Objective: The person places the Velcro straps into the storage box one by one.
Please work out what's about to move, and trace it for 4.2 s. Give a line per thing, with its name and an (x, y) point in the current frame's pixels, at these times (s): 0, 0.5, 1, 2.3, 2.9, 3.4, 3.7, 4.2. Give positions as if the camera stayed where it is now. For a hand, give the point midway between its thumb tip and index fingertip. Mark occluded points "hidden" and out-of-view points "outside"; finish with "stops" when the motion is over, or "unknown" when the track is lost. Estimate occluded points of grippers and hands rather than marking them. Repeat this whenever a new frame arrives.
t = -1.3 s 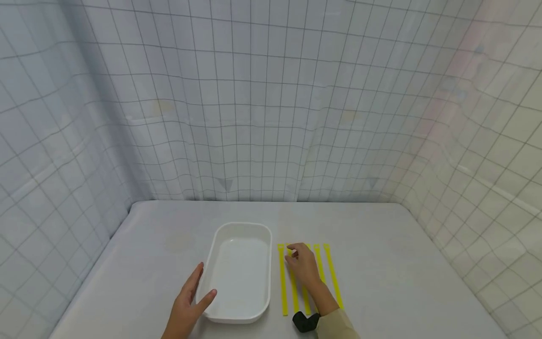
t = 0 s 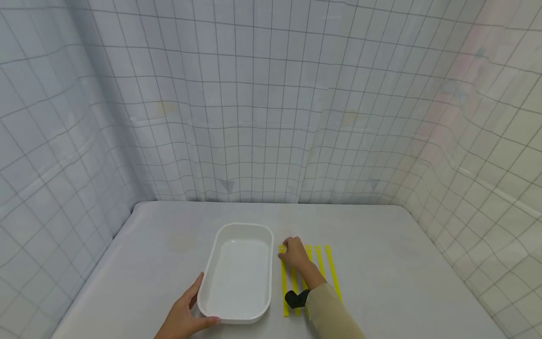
yellow Velcro strap: (284, 281) (284, 280) (284, 281) (288, 279) (289, 282) (289, 284) (293, 296) (276, 283)
right hand: (272, 250) (272, 247) (275, 247) (285, 242) (285, 250) (284, 254) (286, 256) (274, 237)

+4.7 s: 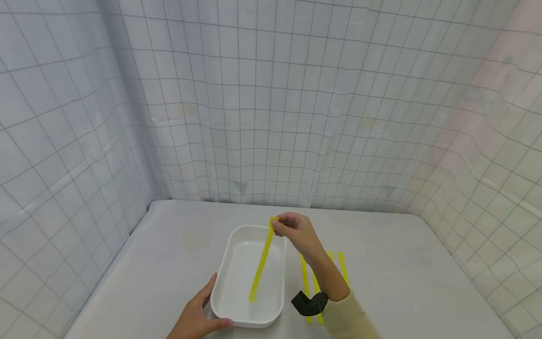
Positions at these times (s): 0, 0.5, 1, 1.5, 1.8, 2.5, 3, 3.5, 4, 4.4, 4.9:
yellow Velcro strap: (263, 261) (245, 265) (240, 271) (235, 274) (236, 275) (234, 275) stops
right hand: (264, 224) (250, 229) (242, 235) (238, 238) (237, 240) (237, 241) (234, 242) (232, 246) (233, 246) (233, 242) (243, 235)

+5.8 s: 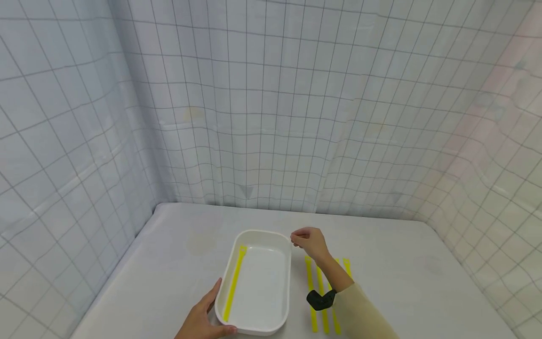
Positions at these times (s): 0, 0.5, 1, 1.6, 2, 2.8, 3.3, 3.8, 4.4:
right hand: (283, 235) (295, 241) (305, 245) (304, 252) (301, 252) (300, 258) (299, 259) (301, 258) (304, 257)

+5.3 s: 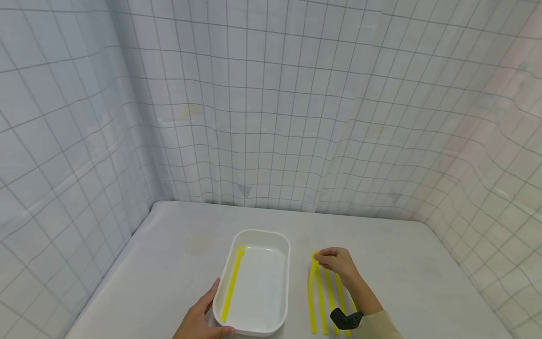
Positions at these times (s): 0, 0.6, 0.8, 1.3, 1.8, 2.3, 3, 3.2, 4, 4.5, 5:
yellow Velcro strap: (311, 293) (316, 292) (318, 293) (324, 291) (313, 255) (275, 259) (245, 287) (242, 289) stops
right hand: (307, 255) (316, 254) (318, 256) (327, 258) (321, 229) (279, 232) (247, 255) (244, 258) (244, 258) (246, 254) (244, 252)

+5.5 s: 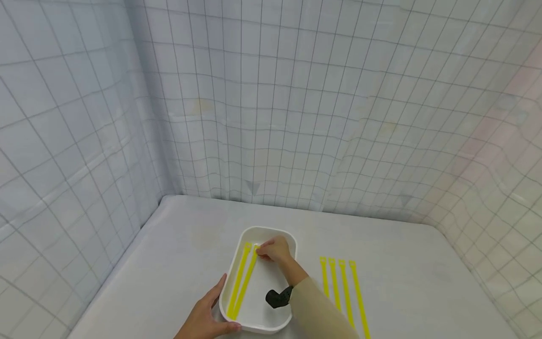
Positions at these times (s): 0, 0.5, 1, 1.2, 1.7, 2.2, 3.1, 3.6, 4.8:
right hand: (250, 250) (251, 250) (251, 249) (250, 249) (254, 239) (279, 233) (309, 248) (318, 253) (315, 259)

